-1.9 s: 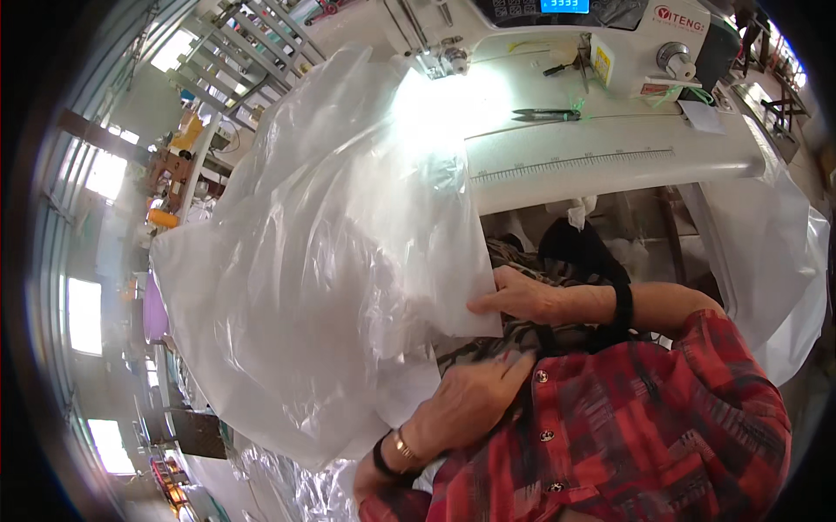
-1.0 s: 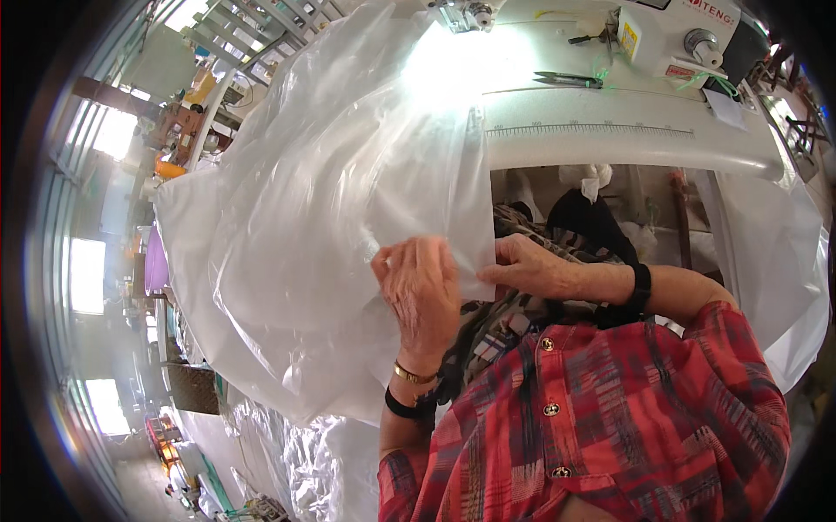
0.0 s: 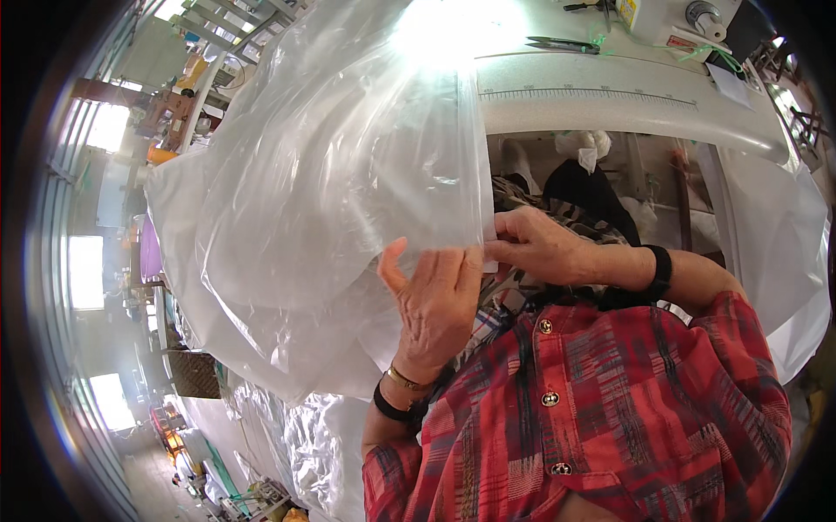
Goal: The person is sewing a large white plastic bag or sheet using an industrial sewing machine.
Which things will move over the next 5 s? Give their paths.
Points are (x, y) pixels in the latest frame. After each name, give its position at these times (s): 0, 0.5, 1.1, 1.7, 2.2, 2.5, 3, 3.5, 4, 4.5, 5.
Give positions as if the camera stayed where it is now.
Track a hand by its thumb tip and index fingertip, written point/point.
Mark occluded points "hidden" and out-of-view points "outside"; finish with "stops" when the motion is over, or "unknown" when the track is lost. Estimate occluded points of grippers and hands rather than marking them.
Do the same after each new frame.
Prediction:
large translucent white plastic bag: (320, 196) (329, 191) (321, 177) (321, 188) (333, 203) (337, 206) (345, 209) (338, 205) (327, 183) (307, 161) (292, 162)
left hand: (469, 265)/(471, 251) (482, 268)/(491, 254) (402, 259)/(406, 241) (493, 299)/(514, 270) (492, 248)/(505, 239) (497, 251)/(491, 217) (509, 266)/(516, 256) (502, 282)/(513, 257) (512, 275)/(513, 254) (465, 198)/(469, 197) (460, 92)/(461, 99)
right hand: (482, 249)/(485, 258) (498, 247)/(486, 266) (484, 243)/(480, 263) (482, 259)/(485, 277) (510, 264)/(533, 265) (516, 273)/(533, 263) (500, 218)/(505, 237) (486, 222)/(487, 245) (473, 81)/(489, 65) (468, 75)/(483, 63) (479, 71)/(482, 64)

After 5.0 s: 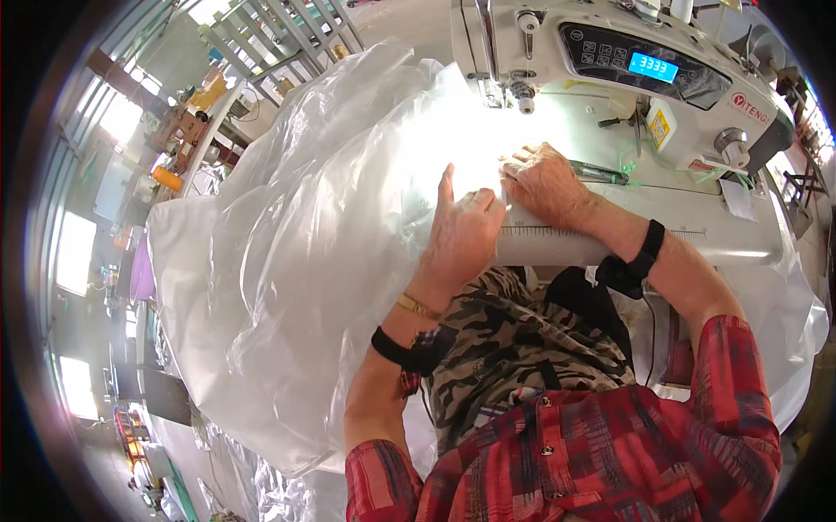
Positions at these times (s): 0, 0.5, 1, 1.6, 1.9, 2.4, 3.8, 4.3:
large translucent white plastic bag: (313, 254) (310, 242) (309, 234) (307, 243) (302, 246) (303, 247) (285, 262) (283, 261)
left hand: (492, 213)/(492, 219) (488, 167)/(478, 158) (479, 152)/(477, 155) (485, 157)/(477, 155) (450, 176)/(448, 169) (481, 165)/(469, 159) (481, 166)/(478, 165) (478, 177)/(477, 176)
right hand: (509, 185)/(512, 175) (493, 166)/(500, 162) (490, 166)/(493, 160) (494, 161)/(497, 156) (497, 157)/(499, 156) (498, 164)/(503, 163) (507, 172)/(500, 162) (505, 177)/(498, 160)

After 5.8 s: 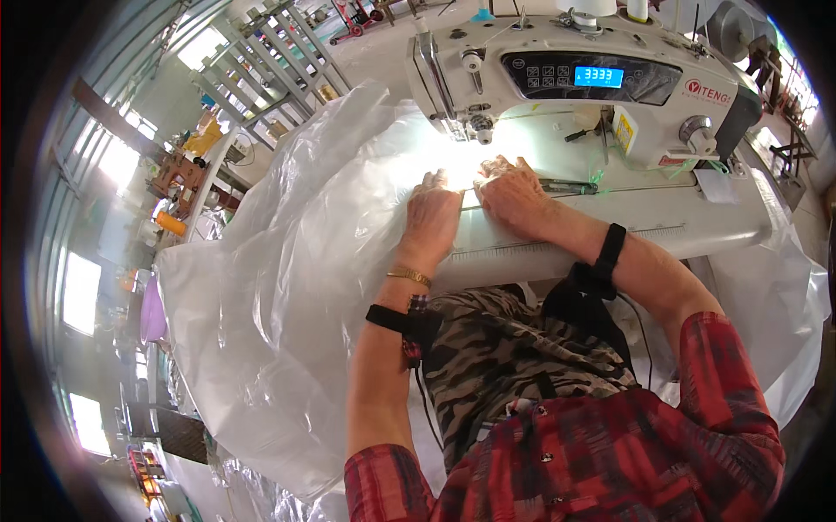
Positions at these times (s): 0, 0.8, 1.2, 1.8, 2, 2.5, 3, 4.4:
large translucent white plastic bag: (303, 284) (308, 272) (307, 276) (326, 273) (329, 278) (317, 286) (317, 291) (330, 339)
left hand: (462, 196)/(458, 188) (453, 185)/(450, 183) (453, 182)/(448, 180) (320, 189)/(315, 173) (308, 240)/(292, 232) (331, 265)/(321, 274) (304, 235)/(266, 231) (264, 418)/(260, 428)
right hand: (490, 199)/(493, 194) (491, 191)/(496, 184) (493, 192)/(500, 189) (496, 189)/(503, 186) (496, 188)/(506, 183) (491, 194)/(500, 188) (489, 326)/(490, 311) (464, 365)/(460, 371)

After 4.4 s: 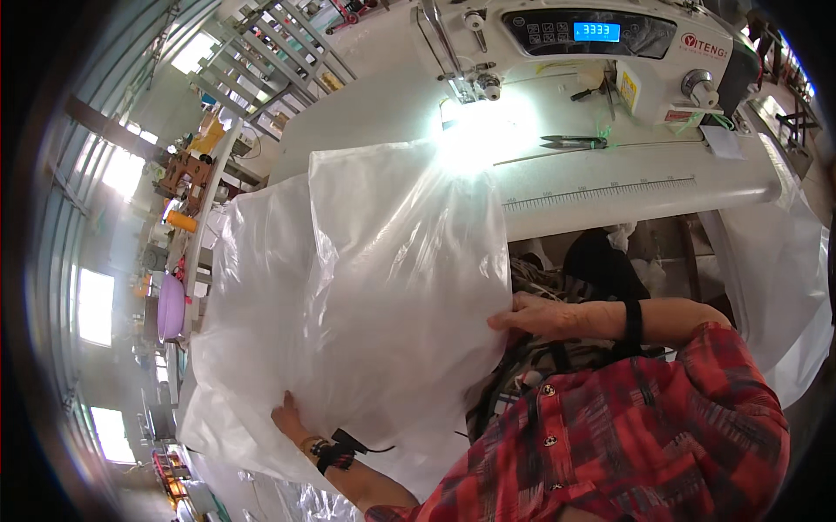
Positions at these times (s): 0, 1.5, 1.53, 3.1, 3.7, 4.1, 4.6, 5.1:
large translucent white plastic bag: (353, 307) (383, 314) (384, 317) (381, 321) (381, 332) (386, 329) (396, 296) (389, 270)
left hand: (287, 394)/(283, 404) (490, 276)/(480, 275) (491, 274)/(481, 275) (497, 316)/(490, 318) (495, 335)/(498, 318) (504, 334)/(503, 308) (523, 320)/(521, 297) (503, 259)/(503, 244)
right hand: (488, 323)/(484, 332) (487, 316)/(503, 316) (485, 316)/(502, 317) (507, 364)/(501, 356) (533, 284)/(535, 270) (504, 168)/(497, 169) (498, 156)/(497, 144) (496, 165)/(507, 159)

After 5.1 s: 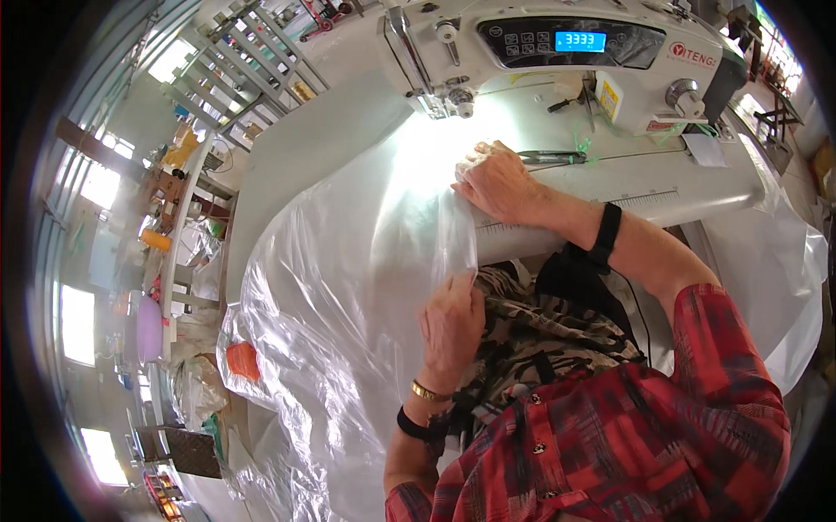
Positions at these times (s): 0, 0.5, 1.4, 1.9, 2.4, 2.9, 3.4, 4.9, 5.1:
large translucent white plastic bag: (355, 307) (338, 283) (340, 324) (335, 330) (333, 322) (326, 328) (323, 331) (357, 328) (362, 329)
left hand: (473, 288)/(472, 272) (456, 188)/(455, 187) (370, 231)/(348, 213) stops
right hand: (460, 187)/(472, 180) (474, 190)/(469, 180) (475, 303)/(467, 301) (450, 351)/(468, 355) (421, 332)/(402, 334) (459, 207)/(454, 199) (415, 274)/(405, 246) (495, 318)/(509, 325) (484, 330)/(492, 338)

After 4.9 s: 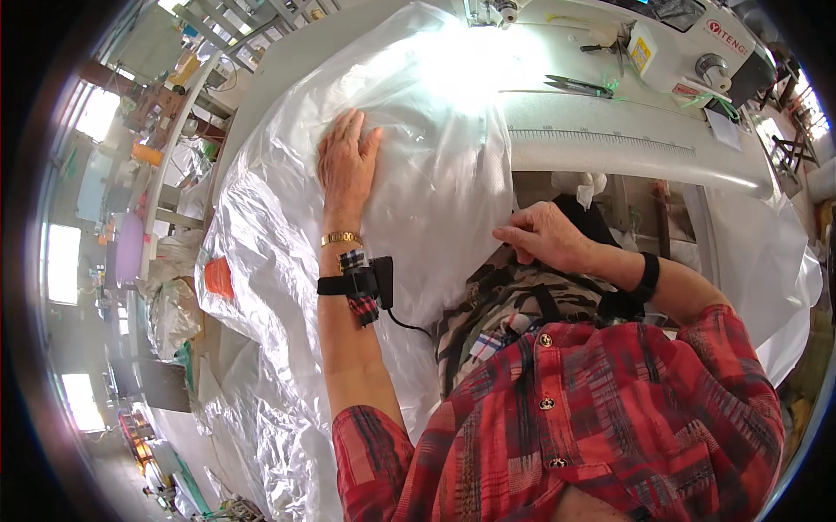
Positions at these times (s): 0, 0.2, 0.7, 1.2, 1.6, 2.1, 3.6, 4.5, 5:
large translucent white plastic bag: (350, 228) (355, 230) (384, 229) (382, 229) (383, 237) (380, 230) (369, 245) (373, 187) (363, 180)
left hand: (378, 131)/(358, 112) (378, 131)/(358, 113) (368, 129)/(346, 112) (445, 149)/(435, 128) (554, 240)/(529, 236) (542, 244)/(537, 244) (513, 264)/(516, 247) (494, 231)/(497, 213) (502, 137)/(502, 122)
right hand: (500, 236)/(512, 248) (485, 248)/(491, 261) (563, 274)/(553, 287) (540, 235)/(540, 234) (535, 274)/(535, 273) (540, 285)/(546, 284) (499, 106)/(488, 101) (482, 101)/(486, 84) (483, 98)/(491, 88)

